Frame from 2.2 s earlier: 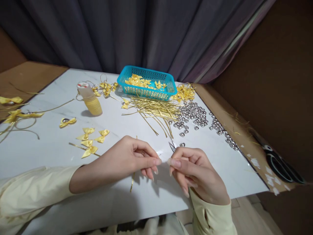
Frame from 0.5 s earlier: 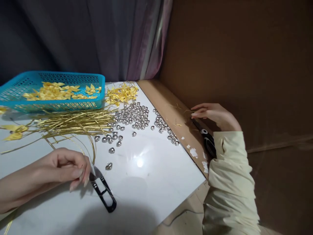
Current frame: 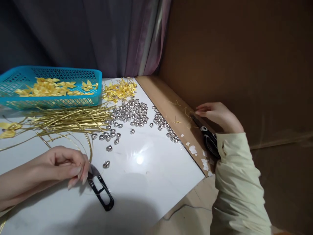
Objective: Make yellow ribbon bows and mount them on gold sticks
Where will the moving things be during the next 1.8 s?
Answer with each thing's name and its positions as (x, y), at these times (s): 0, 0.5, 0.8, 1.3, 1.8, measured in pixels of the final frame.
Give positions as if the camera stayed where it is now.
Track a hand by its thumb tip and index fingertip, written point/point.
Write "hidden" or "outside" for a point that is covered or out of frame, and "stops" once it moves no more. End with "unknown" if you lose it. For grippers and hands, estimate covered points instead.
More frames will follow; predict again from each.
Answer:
right hand: (195, 114)/(195, 111) (186, 112)/(187, 113) (185, 110)/(187, 111) (185, 111)/(187, 112) (184, 110)/(187, 114)

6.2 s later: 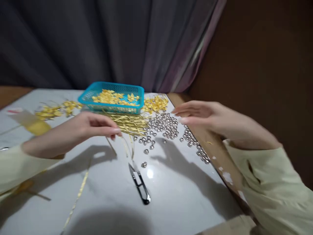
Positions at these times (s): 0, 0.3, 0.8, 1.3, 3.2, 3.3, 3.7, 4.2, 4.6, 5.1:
yellow thread spool: hidden (36, 127) (36, 127) (36, 127) (36, 127) (36, 127) (34, 126) outside outside outside
left hand: (117, 130)/(116, 133) (56, 87)/(68, 93) outside outside unknown
right hand: (166, 125)/(160, 112) (35, 115)/(49, 121) unknown

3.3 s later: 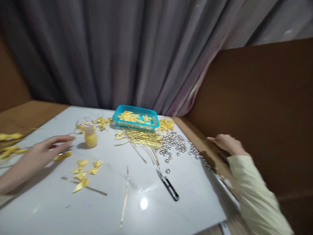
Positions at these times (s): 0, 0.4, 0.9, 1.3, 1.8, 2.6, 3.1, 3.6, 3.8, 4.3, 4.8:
yellow thread spool: (90, 136) (91, 135) (72, 118) (88, 144) (74, 116) (87, 125) (57, 98) (71, 126) (61, 102) (91, 128) (37, 97)
left hand: (73, 142)/(74, 141) (96, 145)/(96, 132) (76, 126)/(73, 122) (73, 134)/(89, 133) (76, 123)/(77, 114) (78, 128)/(82, 121) (60, 113)/(54, 99) (65, 132)/(57, 118) (63, 114)/(56, 101) (76, 129)/(84, 125) (49, 114)/(36, 101)
right hand: (209, 137)/(215, 142) (103, 146)/(106, 128) (91, 122)/(95, 133) (119, 84)/(115, 92) (102, 135)/(117, 149) (93, 123)/(112, 139) (114, 136)/(120, 146) (114, 120)/(120, 129) (118, 142)/(122, 150) (133, 145)/(126, 160) (140, 131)/(133, 137)

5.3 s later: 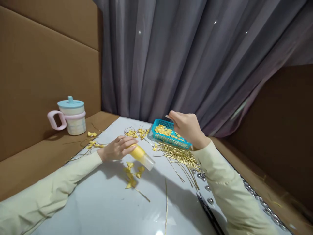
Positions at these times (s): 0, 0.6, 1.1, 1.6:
yellow thread spool: (141, 156) (144, 148) (142, 138) (147, 149)
left hand: (129, 147)/(135, 149) (134, 145)/(140, 143) (137, 141)/(140, 133) (139, 151)/(143, 142)
right hand: (172, 118)/(170, 123) (164, 146)/(156, 149) (162, 158)/(156, 161) (157, 157)/(159, 166)

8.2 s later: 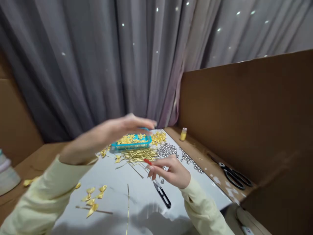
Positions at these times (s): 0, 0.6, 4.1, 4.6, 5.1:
red needle threader: (147, 161) hidden (149, 165) (141, 172) (141, 172)
left hand: (141, 137)/(151, 134) (134, 154)/(130, 167) outside unknown
right hand: (149, 167)/(148, 178) (145, 151)/(139, 159) (146, 165)/(148, 165) (182, 129)/(184, 127) (179, 124)/(179, 125)

